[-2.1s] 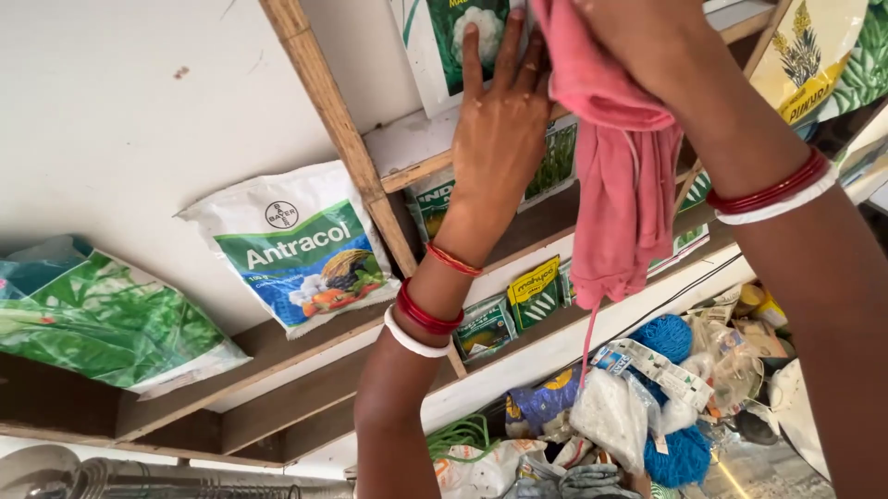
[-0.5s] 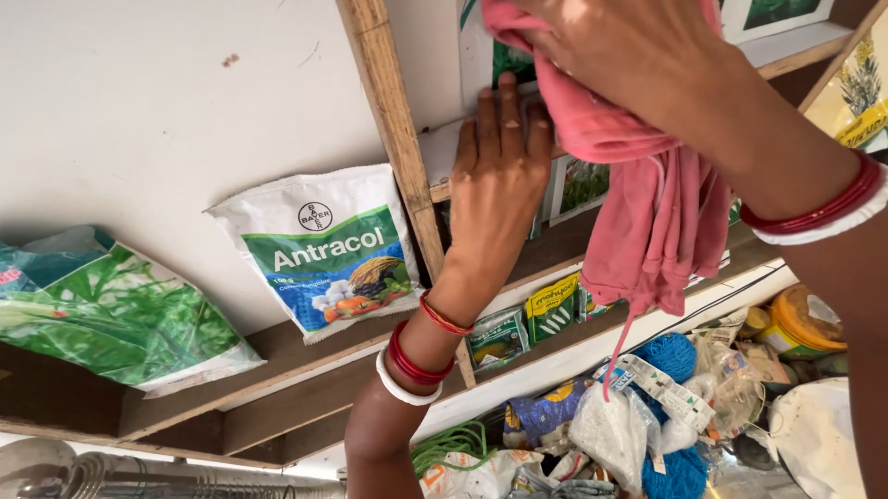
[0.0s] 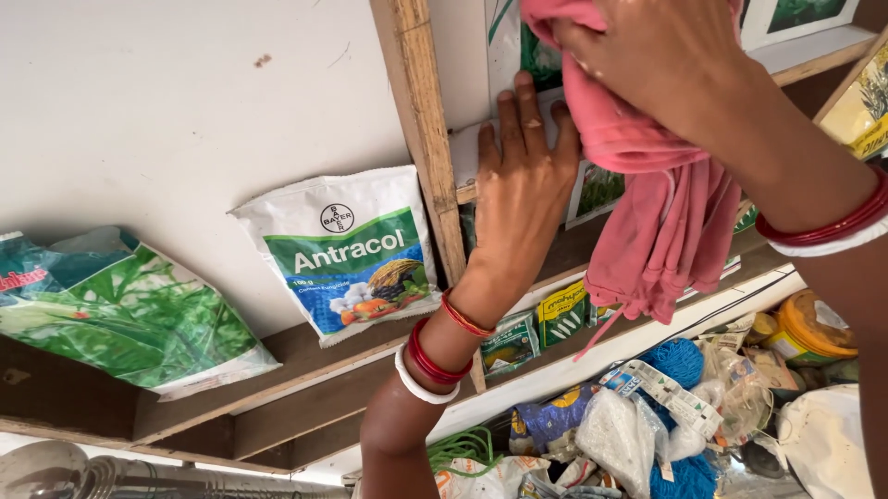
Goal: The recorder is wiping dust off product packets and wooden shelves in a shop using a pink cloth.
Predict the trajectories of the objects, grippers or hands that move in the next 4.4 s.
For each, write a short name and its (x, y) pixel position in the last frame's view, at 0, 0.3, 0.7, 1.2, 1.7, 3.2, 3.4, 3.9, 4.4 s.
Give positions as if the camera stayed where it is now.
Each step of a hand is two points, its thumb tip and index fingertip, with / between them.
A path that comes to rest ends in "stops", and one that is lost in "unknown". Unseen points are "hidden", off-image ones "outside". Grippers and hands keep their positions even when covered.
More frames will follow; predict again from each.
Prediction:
left hand: (548, 138)/(545, 106) (550, 137)/(545, 102) (549, 143)/(542, 103) (550, 141)/(543, 97) (550, 142)/(543, 99) (559, 149)/(552, 117) (560, 147)/(553, 110) (553, 156)/(543, 131) (552, 153)/(542, 122)
right hand: (567, 40)/(578, 3) (554, 63)/(535, 14) (544, 67)/(518, 24) (554, 58)/outside (563, 57)/outside (573, 99)/(529, 57) (572, 83)/(537, 40) (554, 109)/(532, 86) (555, 94)/(525, 69)

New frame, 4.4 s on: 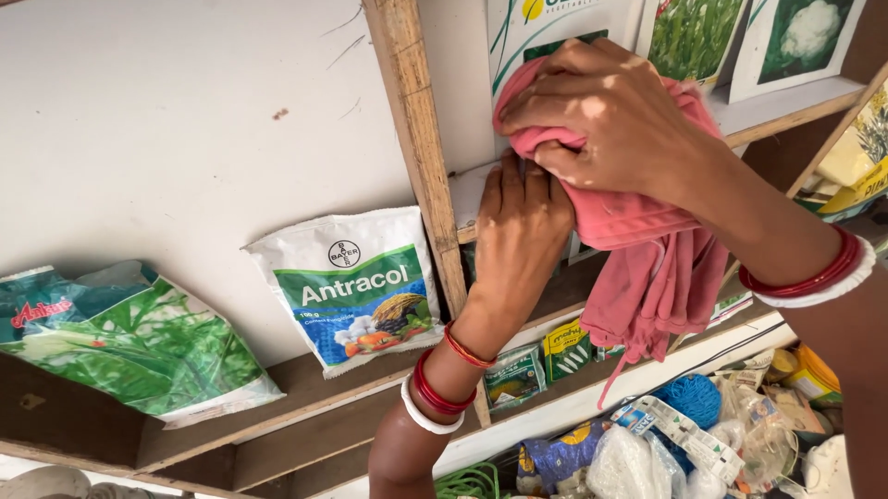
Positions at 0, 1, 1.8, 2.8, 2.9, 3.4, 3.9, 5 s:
pink cloth: (641, 219) (638, 223) (629, 220) (626, 215) (627, 214) (629, 224) (647, 229) (720, 205)
left hand: (544, 197)/(534, 169) (542, 194)/(536, 163) (546, 187)/(541, 158) (541, 188)/(537, 156) (542, 186)/(538, 162) (543, 187)/(537, 163) (546, 186)/(542, 160) (555, 37)/outside
right hand: (545, 145)/(516, 123) (556, 125)/(527, 100) (600, 77)/(573, 37) (567, 89)/(542, 46) (586, 67)/(577, 30) (569, 107)/(572, 45) (568, 155)/(555, 88) (685, 139)/(698, 91)

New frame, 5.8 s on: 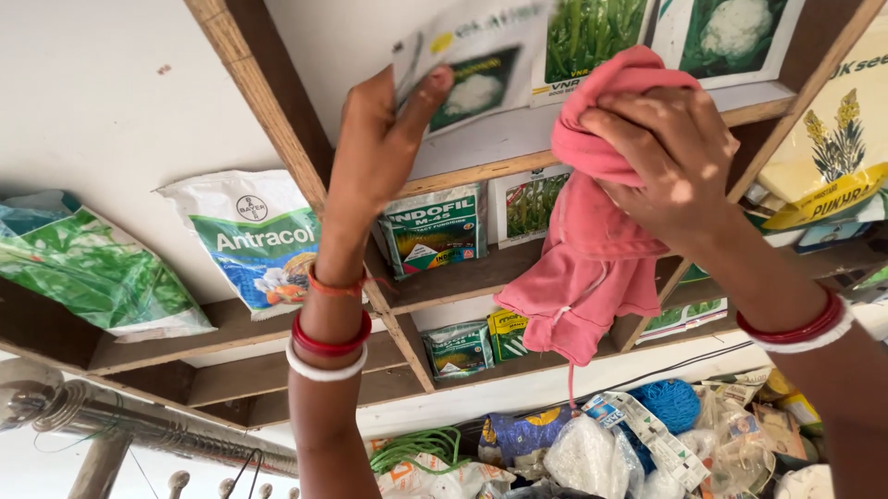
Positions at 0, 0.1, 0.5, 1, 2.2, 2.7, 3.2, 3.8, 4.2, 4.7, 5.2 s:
pink cloth: (594, 215) (605, 224) (608, 320) (622, 352) (627, 371) (633, 409) (663, 398) (747, 434) (867, 483) outside outside
white Clause cauliflower seed packets: (469, 67) (449, 81) (562, 279) (591, 309) (573, 306) (583, 338) (655, 349) (766, 384) outside outside outside
left hand: (448, 81)/(446, 82) (433, 118)/(434, 109) (543, 311)/(555, 285) (570, 320)/(595, 323) (524, 303)/(569, 285) (547, 318)/(561, 311) (634, 341)/(660, 338) (753, 400)/(769, 365) outside outside outside
right hand: (594, 148)/(592, 120) (606, 177)/(626, 149) (629, 317)/(668, 302) (611, 335)/(642, 304) (636, 340)/(670, 327) (656, 388)/(678, 356) (676, 366)/(717, 353) (783, 400)/(835, 389) (874, 467)/outside outside outside

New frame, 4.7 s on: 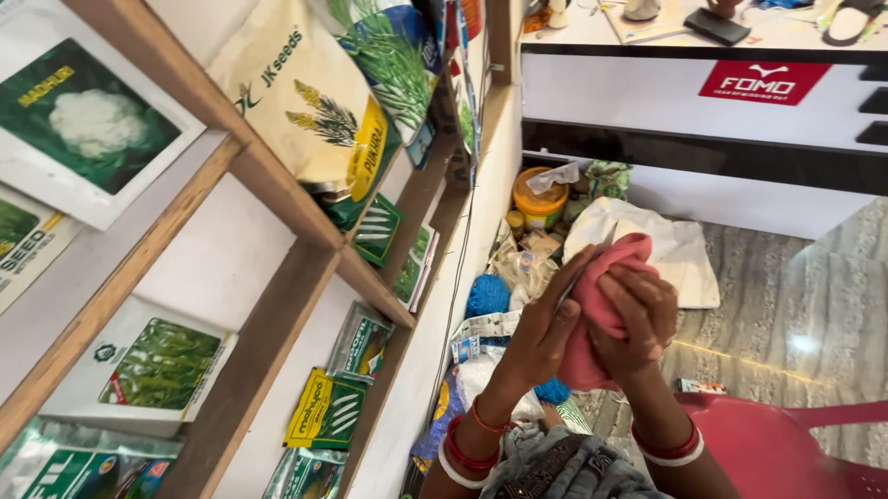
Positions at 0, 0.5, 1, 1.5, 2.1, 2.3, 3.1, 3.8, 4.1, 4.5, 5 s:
pink cloth: (594, 308) (615, 315) (628, 321) (632, 318) (618, 321) (611, 316) (637, 307) (601, 318) (583, 320) (589, 318) (605, 310)
white Clause cauliflower seed packets: (583, 274) (610, 277) (630, 275) (641, 268) (606, 273) (602, 260) (638, 260) (599, 247) (562, 239) (571, 242) (576, 248)
left hand: (576, 302)/(585, 248) (603, 317)/(616, 247) (621, 317)/(628, 253) (626, 316)/(635, 250) (598, 307)/(622, 248) (584, 306)/(580, 241) (607, 322)/(621, 267) (581, 310)/(594, 262) (543, 297)/(580, 266) (559, 302)/(579, 268) (561, 306)/(580, 278)
right hand: (587, 294)/(608, 273) (605, 303)/(628, 289) (617, 312)/(641, 296) (623, 307)/(649, 292) (617, 307)/(639, 291) (599, 309)/(619, 292) (626, 288)/(655, 276) (592, 303)/(612, 287) (570, 314)/(582, 305) (584, 307)/(598, 291) (599, 293)/(619, 279)

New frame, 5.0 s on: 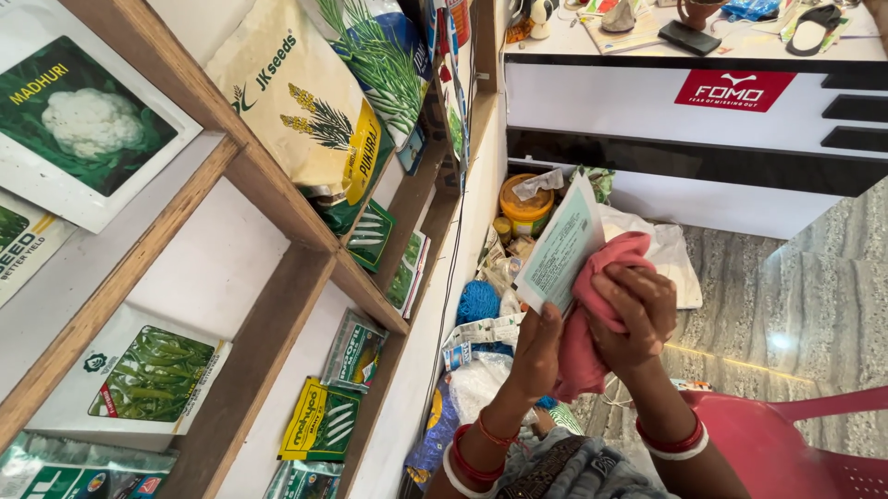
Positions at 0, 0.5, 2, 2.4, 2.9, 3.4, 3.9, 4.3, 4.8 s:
pink cloth: (590, 308) (589, 305) (554, 308) (565, 308) (553, 312) (532, 321) (501, 325) (456, 343) (407, 381)
white Clause cauliflower seed packets: (561, 249) (565, 252) (518, 257) (543, 259) (524, 260) (492, 261) (457, 275) (396, 297) (325, 352)
left hand: (549, 306)/(567, 279) (553, 308)/(568, 280) (539, 309)/(539, 262) (550, 313)/(562, 286) (530, 312)/(539, 280) (504, 310)/(510, 271) (478, 321)/(484, 291) (409, 339)/(418, 309) (338, 394)/(354, 353)
right hand: (584, 292)/(602, 277) (583, 291)/(600, 274) (540, 304)/(551, 285) (559, 287)/(572, 266) (540, 297)/(550, 278) (521, 311)/(522, 294) (488, 312)/(490, 296) (446, 317)/(440, 300) (389, 344)/(375, 329)

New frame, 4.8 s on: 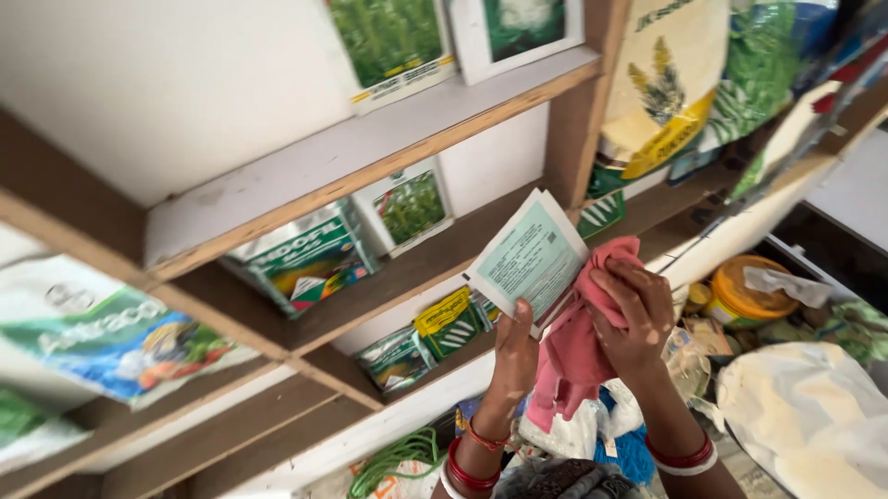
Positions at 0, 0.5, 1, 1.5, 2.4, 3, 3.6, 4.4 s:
pink cloth: (580, 333) (547, 334) (541, 334) (531, 341) (537, 338) (536, 341) (539, 342) (556, 339)
white Clause cauliflower seed packets: (529, 259) (489, 266) (455, 276) (506, 282) (510, 285) (479, 276) (469, 280) (539, 301)
left hand: (520, 297)/(543, 277) (488, 305)/(506, 283) (443, 314)/(467, 289) (504, 328)/(495, 291) (505, 321)/(512, 298) (455, 317)/(482, 287) (439, 319)/(460, 282) (532, 336)/(535, 300)
right hand: (583, 294)/(592, 273) (543, 292)/(549, 274) (542, 297)/(547, 278) (522, 301)/(527, 288) (533, 289)/(541, 276) (531, 301)/(534, 285) (540, 302)/(542, 284) (555, 282)/(566, 272)

